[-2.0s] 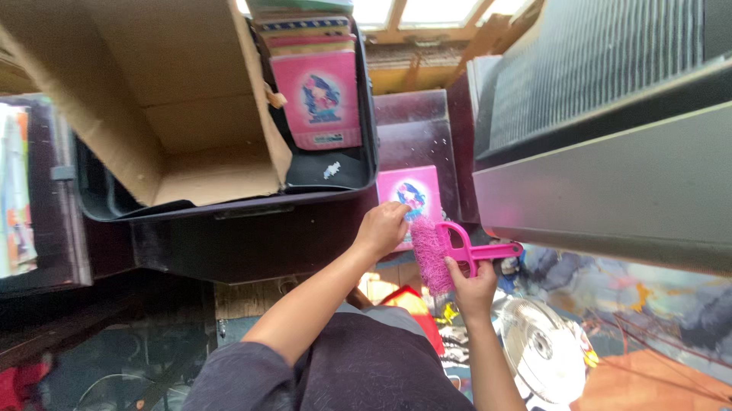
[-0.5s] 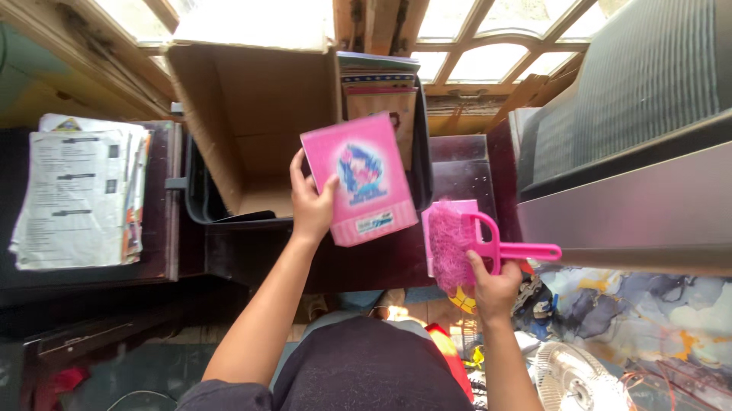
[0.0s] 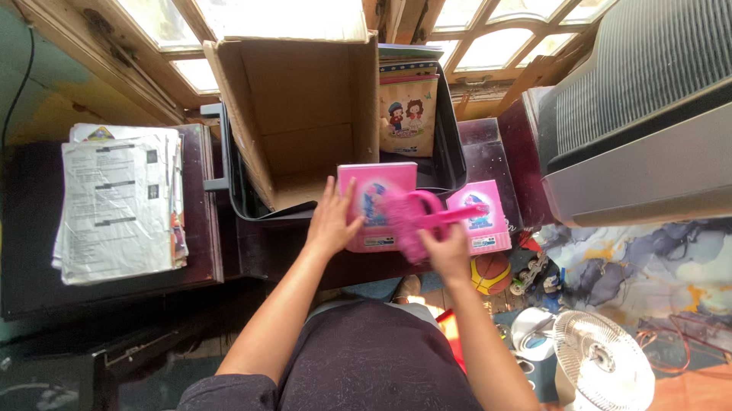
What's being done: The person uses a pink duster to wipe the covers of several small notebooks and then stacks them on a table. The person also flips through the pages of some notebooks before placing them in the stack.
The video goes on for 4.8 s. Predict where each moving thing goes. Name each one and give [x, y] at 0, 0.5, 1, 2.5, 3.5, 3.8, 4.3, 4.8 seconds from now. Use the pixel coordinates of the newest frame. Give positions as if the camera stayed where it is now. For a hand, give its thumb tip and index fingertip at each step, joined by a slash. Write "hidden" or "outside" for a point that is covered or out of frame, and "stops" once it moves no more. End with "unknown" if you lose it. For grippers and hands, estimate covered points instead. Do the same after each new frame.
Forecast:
pink duster: [423, 221] [415, 217] [426, 200] [384, 212] [394, 216] [454, 207] [440, 206] [453, 182]
left hand: [365, 220]/[353, 177] [367, 216]/[353, 178] [375, 212]/[354, 179] [348, 209]/[352, 167] stops
right hand: [421, 230]/[435, 221] [417, 228]/[429, 222] [427, 210]/[433, 200] [389, 221]/[405, 212] [392, 223]/[406, 213] [445, 213]/[461, 210] [430, 212]/[447, 205] [440, 187]/[459, 180]

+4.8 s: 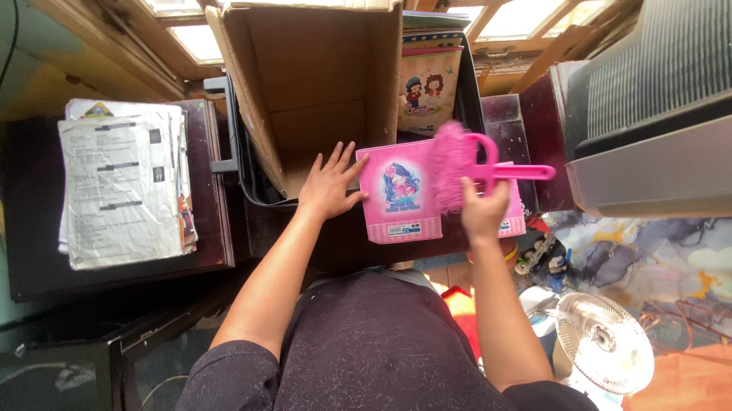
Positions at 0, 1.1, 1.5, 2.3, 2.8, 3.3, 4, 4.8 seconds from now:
pink duster: [475, 171] [454, 198] [433, 227] [463, 199] [491, 176] [485, 188] [417, 202] [466, 206]
pink mermaid notebook: [399, 192] [398, 187] [398, 186] [403, 188] [401, 177] [402, 189] [384, 201] [382, 200]
left hand: [368, 197]/[367, 154] [366, 193]/[363, 153] [366, 193]/[363, 151] [371, 188]/[361, 132] [435, 187]/[441, 160] [409, 181]/[399, 156] [365, 196]/[364, 159] [359, 200]/[359, 160]
right hand: [461, 176]/[480, 169] [448, 205]/[463, 199] [427, 234]/[443, 231] [458, 207]/[475, 199] [485, 187]/[500, 174] [483, 200]/[494, 185] [419, 209]/[432, 195] [454, 213]/[473, 209]

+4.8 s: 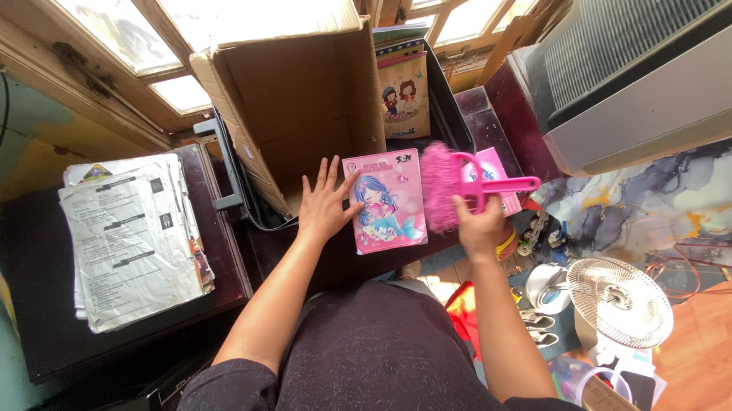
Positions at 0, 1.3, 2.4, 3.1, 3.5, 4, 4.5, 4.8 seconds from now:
pink duster: [463, 188] [411, 197] [502, 222] [529, 201] [593, 225] [487, 243] [455, 240] [427, 189]
pink mermaid notebook: [492, 177] [492, 177] [492, 177] [492, 177] [557, 171] [489, 193] [413, 180] [389, 171]
pink mermaid notebook: [385, 201] [383, 197] [390, 195] [451, 232] [491, 193] stops
left hand: [364, 205]/[357, 169] [365, 204]/[347, 169] [361, 202]/[358, 168] [430, 240]/[413, 218] [472, 203]/[448, 184] [464, 176]/[433, 155] [390, 180]/[374, 156] [372, 174]/[349, 132]
right hand: [454, 197]/[470, 190] [415, 201]/[423, 185] [505, 226]/[505, 220] [534, 204]/[537, 196] [601, 233]/[602, 227] [500, 251]/[503, 244] [466, 238]/[460, 231] [430, 196]/[436, 188]

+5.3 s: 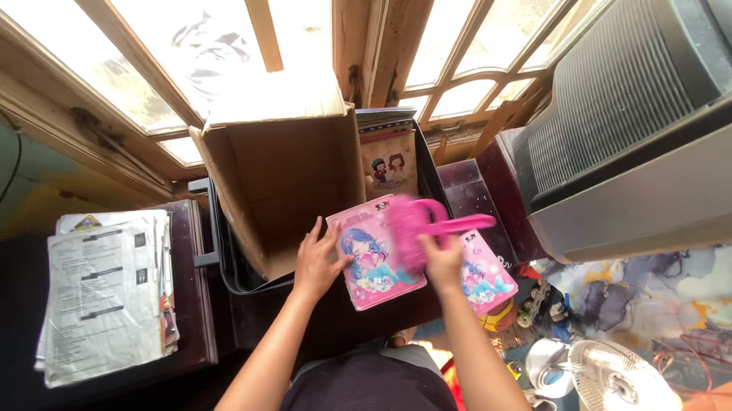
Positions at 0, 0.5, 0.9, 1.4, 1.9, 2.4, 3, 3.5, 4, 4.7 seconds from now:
pink duster: [426, 231] [498, 264] [543, 330] [518, 315] [505, 283] [501, 288] [511, 283] [409, 263] [376, 264] [462, 294]
pink mermaid notebook: [374, 251] [412, 272] [472, 290] [464, 278] [473, 250] stops
beige cartoon girl notebook: [389, 168] [389, 168] [389, 168] [389, 168] [389, 168] [389, 168] [411, 160] [354, 234] [333, 252] [345, 257]
left hand: [352, 259]/[337, 221] [395, 270]/[386, 235] [460, 285]/[446, 253] [456, 306]/[432, 273] [458, 268]/[438, 241] [421, 202]/[417, 192] [405, 181]/[394, 176] [339, 245]/[323, 218] [321, 267]/[307, 235] [322, 254]/[303, 229]
right hand: [421, 234]/[429, 228] [491, 270]/[501, 265] [533, 330]/[545, 331] [514, 315]/[518, 306] [501, 285]/[506, 277] [499, 294]/[502, 290] [508, 291]/[518, 281] [411, 275]/[415, 260] [378, 271]/[390, 255] [471, 290]/[471, 285]

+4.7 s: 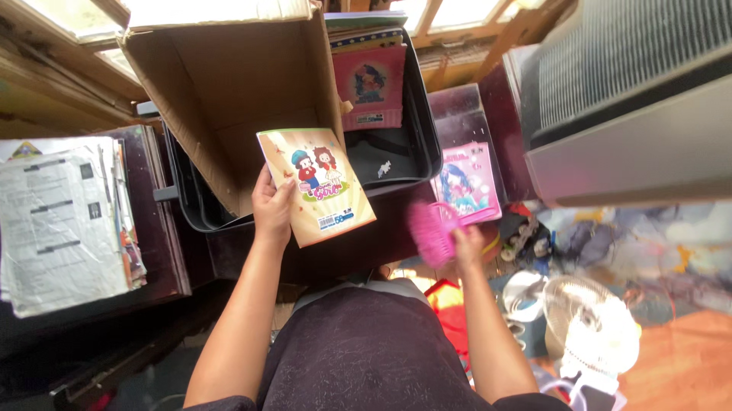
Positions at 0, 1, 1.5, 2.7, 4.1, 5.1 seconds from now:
pink duster: [444, 228] [385, 224] stops
beige cartoon girl notebook: [317, 184] [303, 195] [335, 196] [469, 195] [455, 189] [455, 189]
pink mermaid notebook: [369, 87] [369, 87] [369, 87] [369, 87] [356, 87] [328, 196]
left hand: [292, 180]/[271, 153] [290, 196]/[295, 176] [315, 186]/[331, 175] [391, 186]/[387, 169] [313, 175]/[282, 150] [301, 209]/[296, 192]
right hand: [453, 225]/[454, 219] [292, 234]/[306, 166] [345, 213]/[350, 164] [495, 203]/[492, 191] [380, 73]/[375, 44] [360, 215]/[358, 191]

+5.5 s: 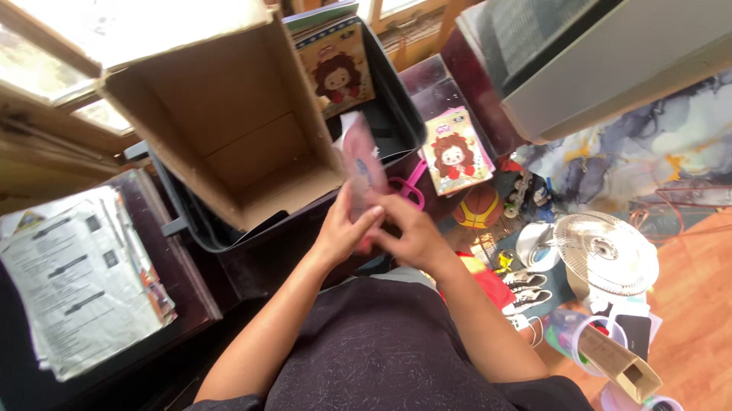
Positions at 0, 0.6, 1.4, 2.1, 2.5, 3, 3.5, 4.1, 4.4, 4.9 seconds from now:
pink mermaid notebook: [364, 171] [450, 172] [457, 149] stops
beige cartoon girl notebook: [335, 75] [335, 75] [335, 75] [335, 75] [336, 66] [375, 66] [358, 162] [335, 189] [317, 206] [312, 210]
left hand: [373, 207]/[365, 181] [421, 182]/[408, 160] [339, 189]/[326, 179] [290, 161]/[257, 146] [288, 164]/[254, 151] [327, 139]/[280, 117] [347, 167]/[344, 157] [306, 213]/[269, 185] [328, 235]/[257, 201] [297, 229]/[260, 202]
right hand: [371, 235]/[372, 203] [483, 180]/[485, 165] [413, 210]/[406, 192] [345, 50]/[339, 1] [340, 23]/[340, 12] [407, 13]/[402, 7] [376, 158]/[372, 107] [359, 201]/[356, 174] [334, 234]/[333, 193] [310, 259]/[326, 199]

